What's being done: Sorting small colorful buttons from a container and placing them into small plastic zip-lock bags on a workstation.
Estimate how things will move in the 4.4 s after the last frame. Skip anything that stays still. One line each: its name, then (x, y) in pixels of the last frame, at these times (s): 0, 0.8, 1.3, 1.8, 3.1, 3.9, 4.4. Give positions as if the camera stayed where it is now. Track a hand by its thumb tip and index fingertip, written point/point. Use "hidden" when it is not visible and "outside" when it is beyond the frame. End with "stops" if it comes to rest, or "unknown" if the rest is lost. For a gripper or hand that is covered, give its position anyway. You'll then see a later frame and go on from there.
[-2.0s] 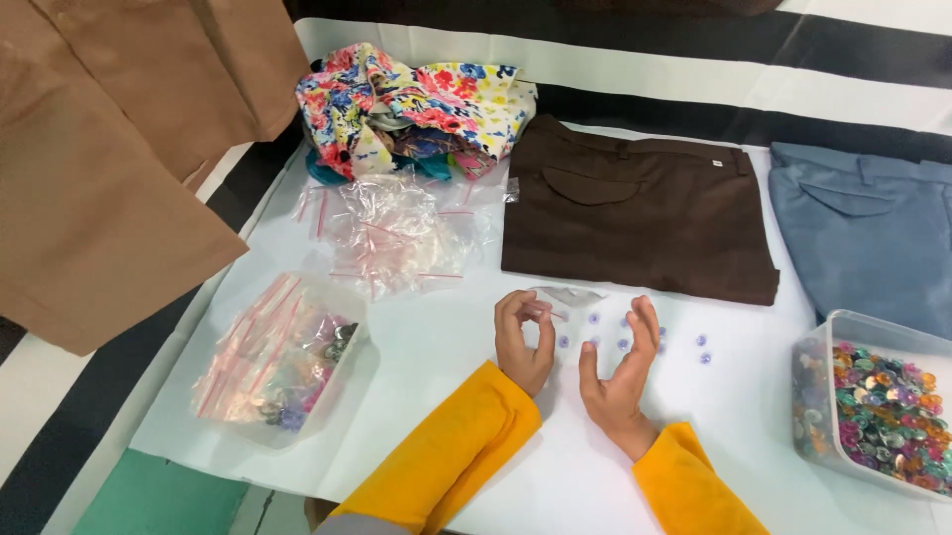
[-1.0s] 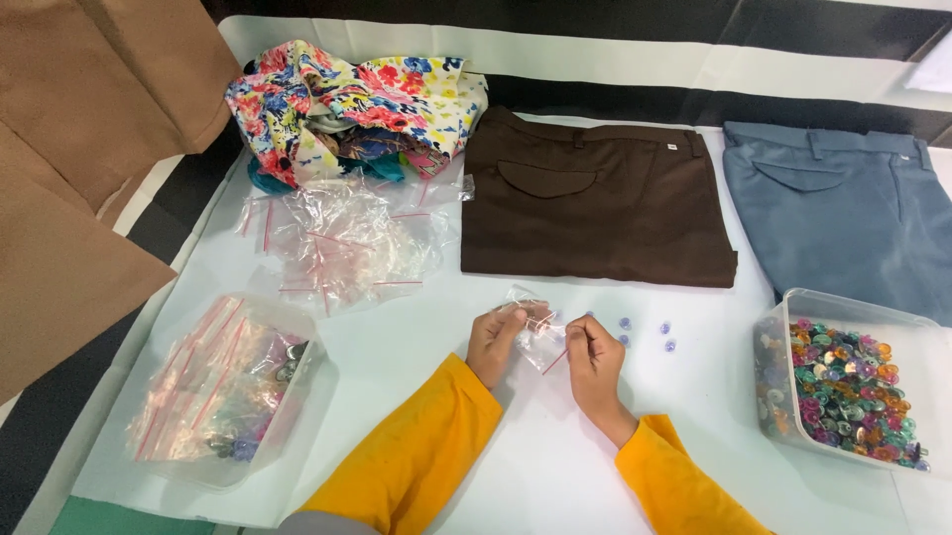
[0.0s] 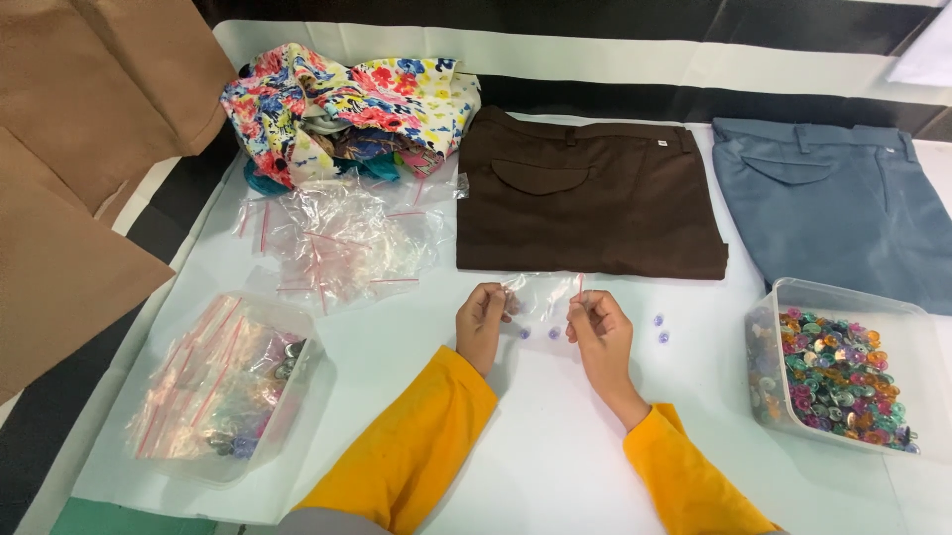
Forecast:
small clear zip-lock bag: (541, 297) (539, 290) (525, 306) (525, 305) (487, 273) (517, 297) (530, 348)
pair of purple buttons: (524, 324) (524, 324) (524, 324) hidden hidden (557, 324) (543, 325)
left hand: (496, 293)/(508, 300) (492, 295)/(477, 274) (552, 341)/(540, 290) (552, 344)/(540, 295) (502, 290)/(475, 255) (515, 309)/(524, 274) (526, 341)/(557, 343)
right hand: (576, 306)/(573, 306) (576, 306)/(567, 305) (549, 318)/(539, 320) (550, 320)/(540, 324) (527, 357)/(515, 349) (562, 329)/(554, 325) (551, 335)/(547, 323)

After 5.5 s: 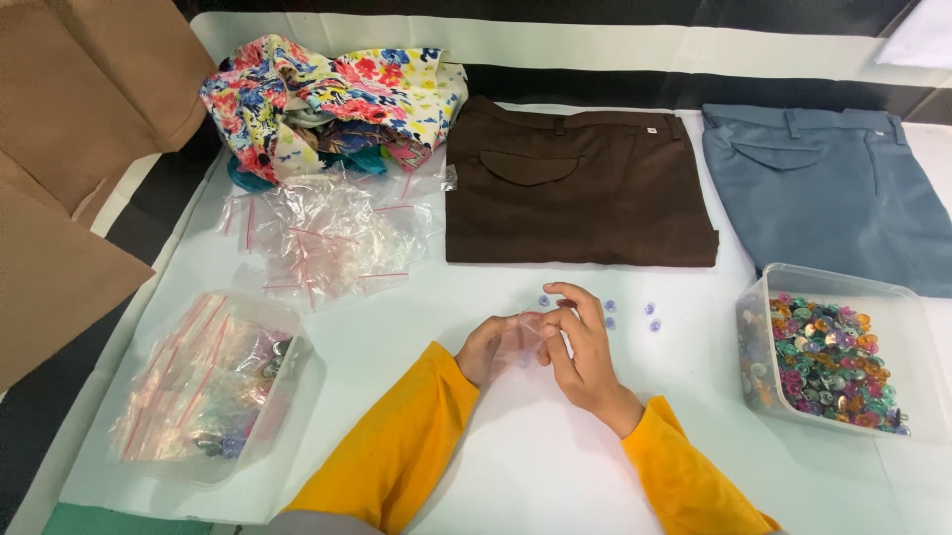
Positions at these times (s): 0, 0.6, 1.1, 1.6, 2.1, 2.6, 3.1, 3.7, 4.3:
small clear zip-lock bag: (521, 342) (490, 298) (510, 316) (522, 347) (517, 341) (500, 317) (510, 317) (587, 342) (583, 345)
pair of purple buttons: (524, 360) (508, 323) (516, 344) (526, 371) hidden hidden hidden hidden hidden
pair of purple buttons: (544, 302) (556, 294) (565, 288) (545, 314) hidden hidden hidden hidden hidden
pair of purple buttons: (575, 305) (575, 305) (575, 305) (575, 305) (575, 305) (575, 305) (613, 301) (664, 296) hidden
left hand: (518, 317)/(551, 320) (454, 279)/(501, 259) (477, 284)/(531, 282) (518, 316)/(557, 329) (500, 308)/(552, 313) (461, 289)/(519, 274) (474, 289)/(528, 278) (581, 319)/(623, 316) (553, 301)/(615, 315)
right hand: (550, 325)/(543, 344) (538, 339)/(522, 312) (567, 294)/(562, 282) (544, 319)/(546, 309) (546, 322)/(535, 303) (564, 322)/(554, 282) (573, 353)/(551, 337) (650, 306)/(655, 285) (626, 322)/(618, 300)

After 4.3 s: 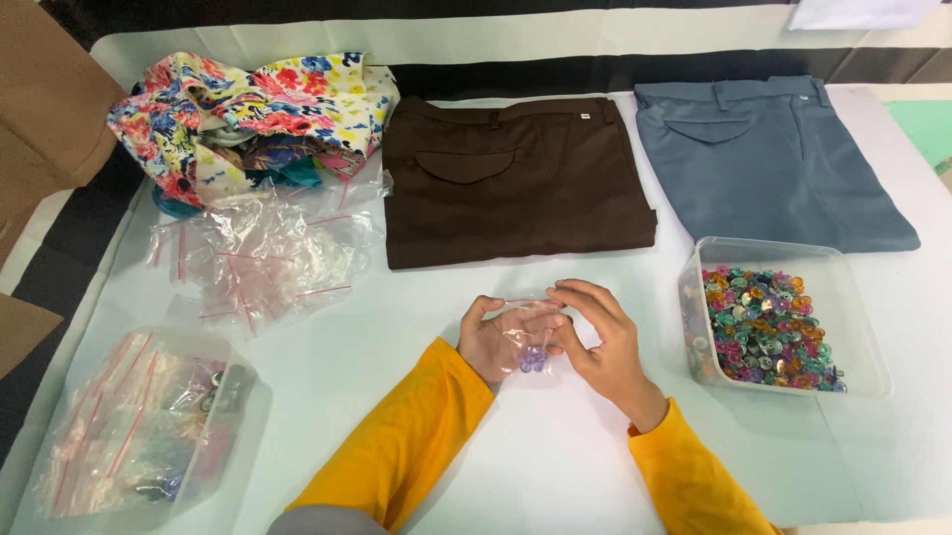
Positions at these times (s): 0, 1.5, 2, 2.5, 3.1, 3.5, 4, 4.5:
small clear zip-lock bag: (528, 339) (526, 336) (505, 314) (507, 313) (534, 345) (534, 348) (528, 314) (553, 287)
pair of purple buttons: (591, 302) (591, 302) hidden hidden (546, 321) hidden hidden hidden
left hand: (494, 299)/(557, 306) (518, 323)/(555, 316) (465, 286)/(519, 270) (467, 286)/(520, 271) (529, 337)/(564, 334) (513, 317)/(572, 312) (491, 292)/(541, 279) (536, 311)/(539, 300)
right hand: (561, 313)/(549, 293) (546, 319)/(536, 298) (583, 315)/(581, 266) (563, 324)/(551, 314) (553, 329)/(545, 321) (562, 334)/(562, 301) (541, 325)/(537, 326) (558, 314)/(553, 307)

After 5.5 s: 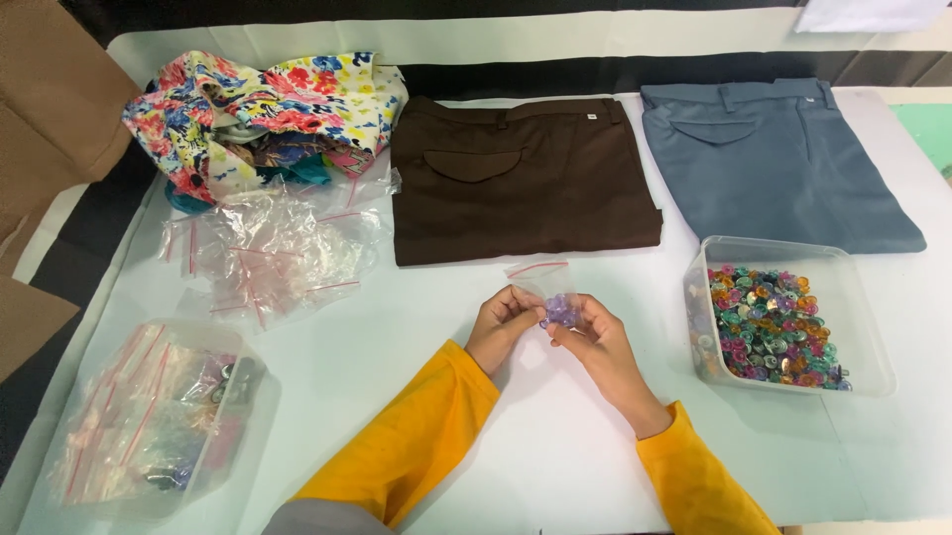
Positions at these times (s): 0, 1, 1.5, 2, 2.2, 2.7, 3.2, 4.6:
small clear zip-lock bag: (547, 296) (553, 283) (548, 292) (572, 296) (580, 292) (586, 310) (591, 304) (564, 289)
left hand: (544, 311)/(542, 305) (544, 306)/(546, 306) (547, 309)/(549, 308) (552, 316)/(552, 310) (555, 322)/(555, 303) (554, 329)/(558, 310) (556, 331)/(558, 309) (550, 314)/(546, 307)
right hand: (549, 328)/(553, 311) (572, 310)/(560, 300) (567, 311)/(558, 298) (551, 319)/(552, 303) (564, 309)/(560, 305) (563, 316)/(559, 305) stops

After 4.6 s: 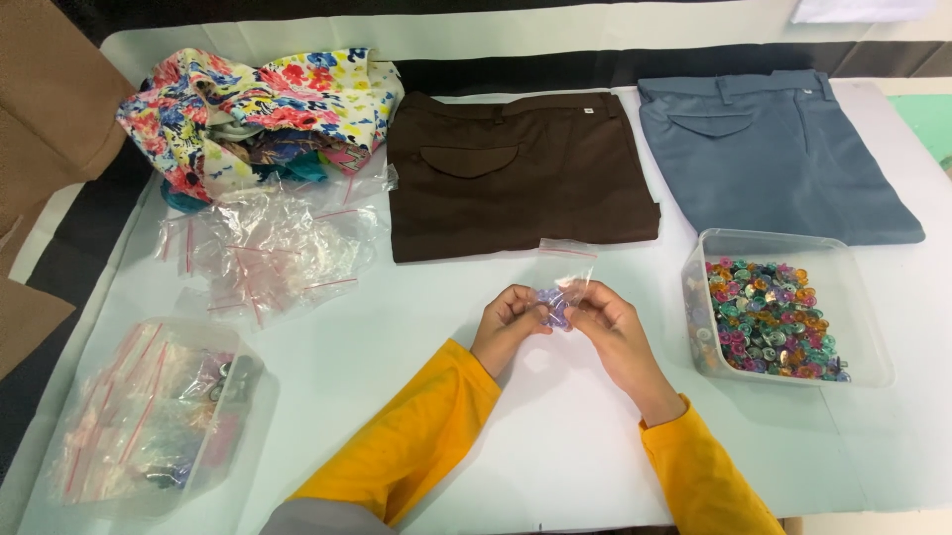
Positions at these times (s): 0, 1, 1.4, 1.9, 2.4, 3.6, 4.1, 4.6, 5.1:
small clear zip-lock bag: (561, 284) (553, 295) (545, 307) (546, 297) (548, 290) (564, 294) stops
right hand: (567, 311)/(559, 291) (562, 314)/(556, 300) (555, 317)/(551, 303) (549, 319)/(547, 302) (561, 309)/(561, 299) (550, 327)/(550, 301) (542, 326)/(548, 311) (544, 322)/(551, 310) (565, 304)/(556, 302)

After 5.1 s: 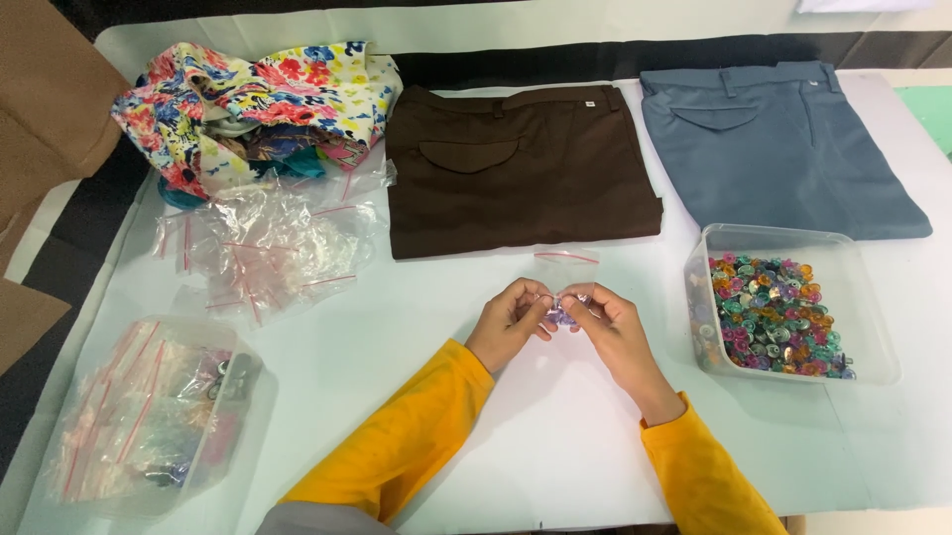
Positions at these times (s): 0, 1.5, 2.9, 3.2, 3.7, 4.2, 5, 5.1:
small clear zip-lock bag: (562, 290) (562, 310) (547, 307) (550, 309) (567, 295) (564, 289) (577, 298) (580, 297)
left hand: (547, 303)/(550, 301) (565, 324)/(556, 319) (569, 325)/(562, 306) (565, 325)/(560, 309) (563, 310)/(561, 293) (555, 301)/(558, 294) (555, 307)/(544, 295) (559, 312)/(546, 294)
right hand: (566, 300)/(556, 298) (572, 305)/(561, 299) (569, 306)/(566, 296) (565, 310)/(566, 301) (579, 299)/(574, 292) (569, 307)/(564, 300) stops

